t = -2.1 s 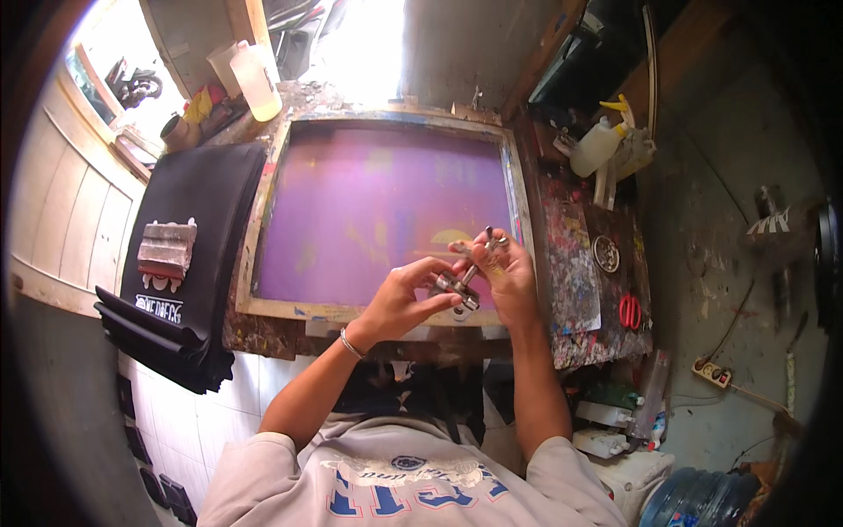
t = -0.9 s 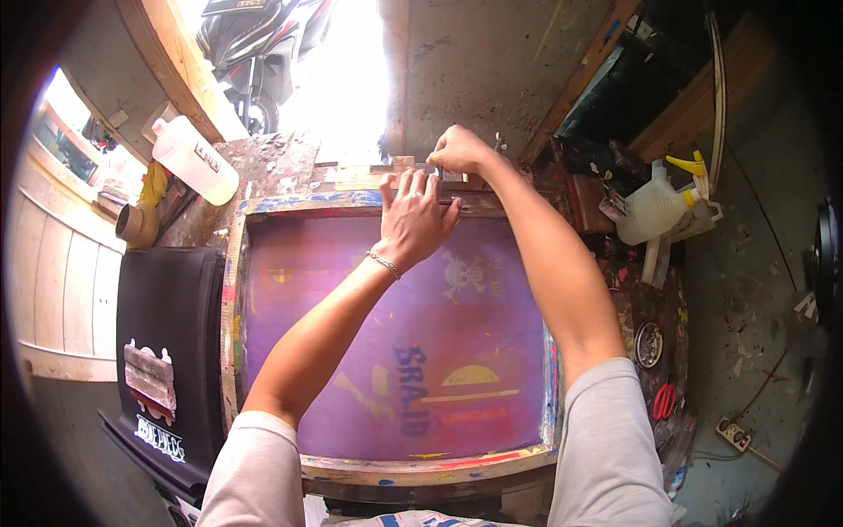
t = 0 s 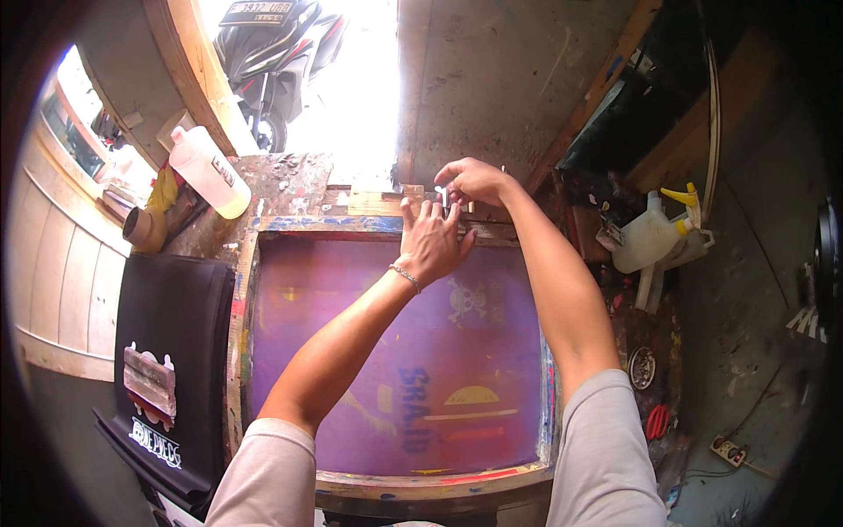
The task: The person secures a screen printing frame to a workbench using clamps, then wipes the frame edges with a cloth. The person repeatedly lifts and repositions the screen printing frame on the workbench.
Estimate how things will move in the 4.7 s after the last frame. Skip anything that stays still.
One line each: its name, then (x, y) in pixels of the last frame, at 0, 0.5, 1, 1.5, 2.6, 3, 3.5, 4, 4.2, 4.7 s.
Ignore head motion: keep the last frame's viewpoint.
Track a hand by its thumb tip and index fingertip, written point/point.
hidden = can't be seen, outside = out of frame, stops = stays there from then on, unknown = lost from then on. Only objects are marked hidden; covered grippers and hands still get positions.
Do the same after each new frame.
wooden screen printing frame with purple mesh: (395, 353) (395, 353) (395, 353) (395, 353) (486, 394) (465, 378) (464, 376) (420, 357) stops
black plastic bag: hidden hidden hidden hidden (508, 453) (503, 467) (529, 473) (522, 471) (526, 479) (529, 483)
red cloth scrap: hidden hidden hidden hidden hidden hidden (533, 478) (529, 479) (522, 494) (545, 508)
left hand: (471, 233)/(451, 205) (461, 232)/(441, 205) (467, 229)/(448, 200) (420, 213)/(412, 176) (540, 520)/(511, 502) (533, 505)/(500, 485) (541, 512)/(514, 496) (488, 514)/(483, 501) (483, 515)/(475, 501) (501, 509)/(493, 499)
right hand: (449, 185)/(435, 184) (422, 195)/(433, 184) (441, 179)/(441, 170) (658, 466)/(650, 458) (497, 448)/(499, 446) (498, 456)/(502, 454) (532, 478)/(538, 473) (532, 481)/(530, 479) (527, 488)/(529, 489) (539, 511)/(548, 507)

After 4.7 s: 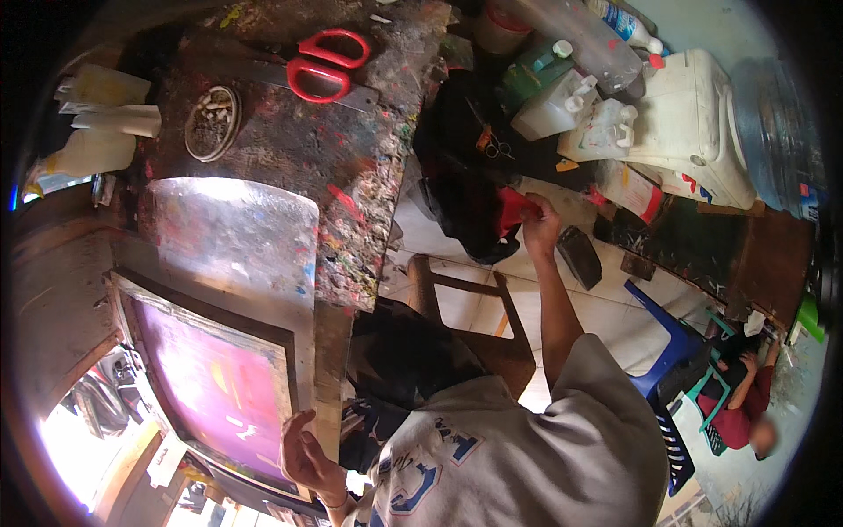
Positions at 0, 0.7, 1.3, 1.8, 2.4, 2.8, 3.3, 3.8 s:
wooden screen printing frame with purple mesh: (211, 385) (211, 390) (216, 380) (221, 390) (226, 370) stops
black cloth strip: hidden hidden hidden hidden (498, 167) (310, 441) (168, 465) (200, 484)
black plastic bag: (468, 211) (470, 198) (477, 216) (458, 205) (451, 203) (451, 203) (451, 203) hidden
red cloth scrap: (514, 211) hidden hidden (464, 218) hidden hidden hidden hidden
left hand: (300, 432)/(303, 416) (272, 440)/(286, 425) (268, 428)/(280, 411) (310, 464)/(311, 447) (323, 454)/(318, 443) (268, 473)/(312, 408) (160, 474)/(155, 455) (177, 495)/(156, 481)
right hand: (521, 212)/(523, 199) (448, 209)/(449, 203) (455, 198)/(460, 192) (459, 183)/(463, 179) (516, 159)/(506, 151) (326, 449)/(252, 392) (175, 453)/(155, 433) (181, 480)/(155, 467)

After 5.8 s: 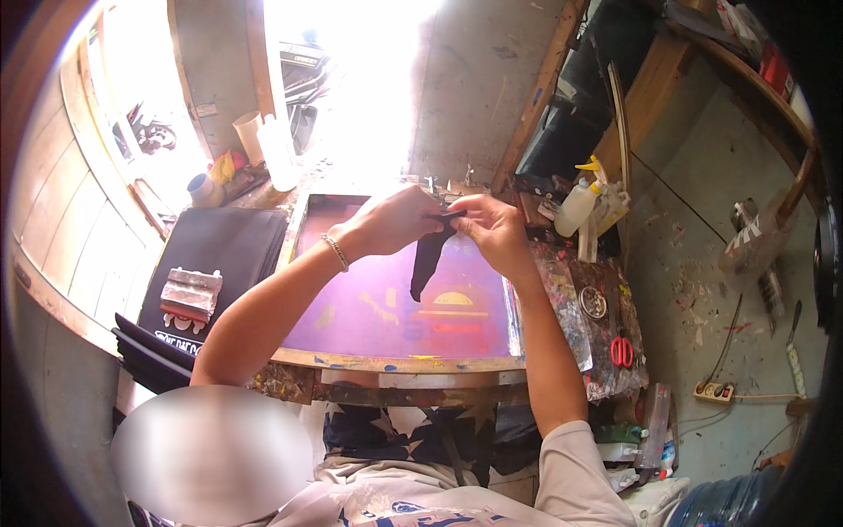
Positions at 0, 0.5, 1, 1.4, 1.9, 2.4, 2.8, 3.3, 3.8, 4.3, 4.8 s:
black cloth strip: (431, 250) (482, 220) (489, 255) (513, 203) (513, 191) (495, 199) (499, 201) (493, 199) (500, 198) (491, 201) (480, 198)
left hand: (436, 225)/(432, 223) (481, 230)/(463, 230) (492, 225)/(496, 217) (497, 189)/(494, 185) (461, 210)/(463, 197) stops
right hand: (455, 222)/(455, 213) (482, 200)/(470, 223) (505, 225)/(505, 223) (518, 189)/(514, 183) (519, 193)/(518, 190) (503, 200)/(495, 196) (505, 202)/(498, 199) (501, 202)/(496, 197) (512, 197)/(505, 196) (496, 201)/(493, 198) (479, 198)/(477, 193)

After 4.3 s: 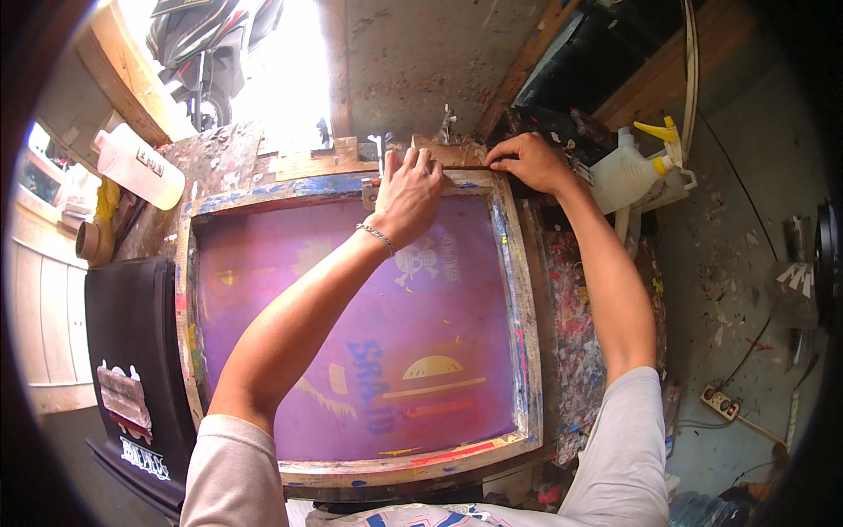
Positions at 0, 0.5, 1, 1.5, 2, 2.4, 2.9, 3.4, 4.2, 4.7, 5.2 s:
metal screw clamp: (379, 158) (379, 158) (379, 158) (379, 158) (379, 158) (379, 158) (379, 158) (379, 158) (396, 148) (390, 145) (385, 147)
black cloth strip: (485, 166) (467, 164) (470, 165) (462, 158) (463, 163) (458, 162) (470, 154) (464, 159) (468, 157) stops
left hand: (432, 197)/(429, 166) (432, 195)/(430, 167) (431, 191)/(431, 165) (431, 191)/(427, 166) (425, 186)/(425, 170) (424, 185)/(425, 172) (458, 168)/(465, 147) (399, 153)/(407, 136) (434, 186)/(403, 158) (434, 176)/(396, 166) (426, 179)/(391, 164)
right hand: (493, 167)/(488, 160) (465, 166)/(460, 156) (484, 165)/(469, 155) (463, 161)/(458, 150) (472, 164)/(458, 159) (465, 167)/(456, 156) (467, 154)/(464, 146) (484, 171)/(476, 151) (388, 142)/(399, 132) (382, 134)/(399, 139) (394, 119)/(398, 108)

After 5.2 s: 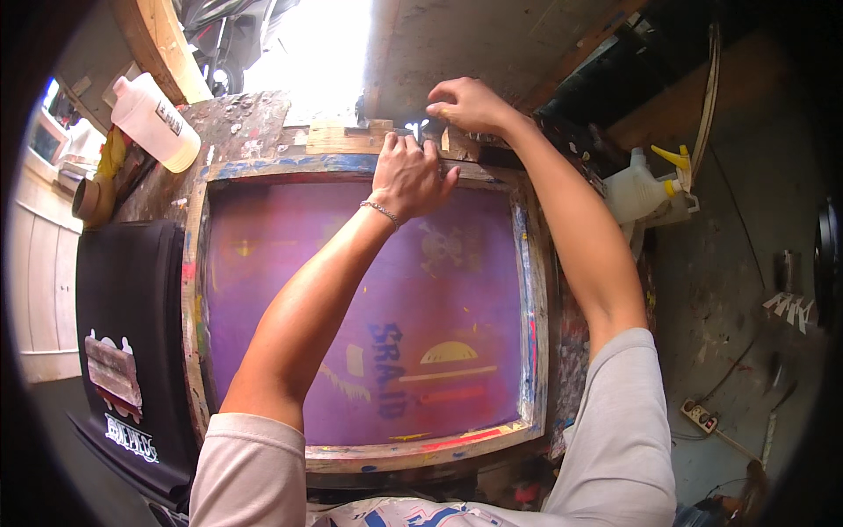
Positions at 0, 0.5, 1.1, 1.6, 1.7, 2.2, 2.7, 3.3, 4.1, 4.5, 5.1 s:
left hand: (454, 171)/(420, 152) (447, 164)/(419, 143) (444, 174)/(423, 156) (451, 170)/(423, 151) (455, 167)/(442, 128) (453, 165)/(424, 157) (455, 173)/(437, 163) (453, 162)/(430, 127) (452, 156)/(448, 133) (467, 167)/(438, 161) (444, 172)/(421, 162)
right hand: (430, 109)/(432, 99) (523, 194)/(524, 183) (401, 124)/(411, 116) (404, 127)/(414, 118) (395, 125)/(406, 108) (410, 116)/(412, 122) (416, 126)/(427, 117) (411, 115)/(431, 126) (415, 116)/(424, 114) (431, 118)/(434, 129) (408, 134)/(427, 126)

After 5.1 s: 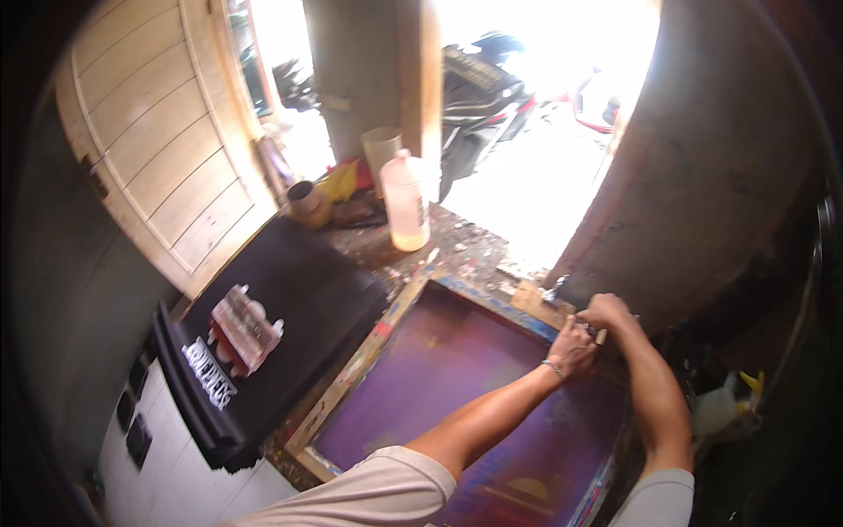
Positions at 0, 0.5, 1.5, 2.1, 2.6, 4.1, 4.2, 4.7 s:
left hand: (591, 359)/(579, 344) (592, 349)/(592, 328) (600, 365)/(586, 338) (603, 361)/(584, 340) (615, 359)/(603, 335) (347, 505)/(348, 496) (347, 504)/(348, 495) (333, 505)/(332, 498)
right hand: (579, 317)/(594, 316) (581, 313)/(592, 307) (589, 322)/(579, 329) (588, 315)/(587, 326) (594, 306)/(600, 327) (559, 328)/(569, 339) (558, 329)/(568, 338) (572, 326)/(583, 333)

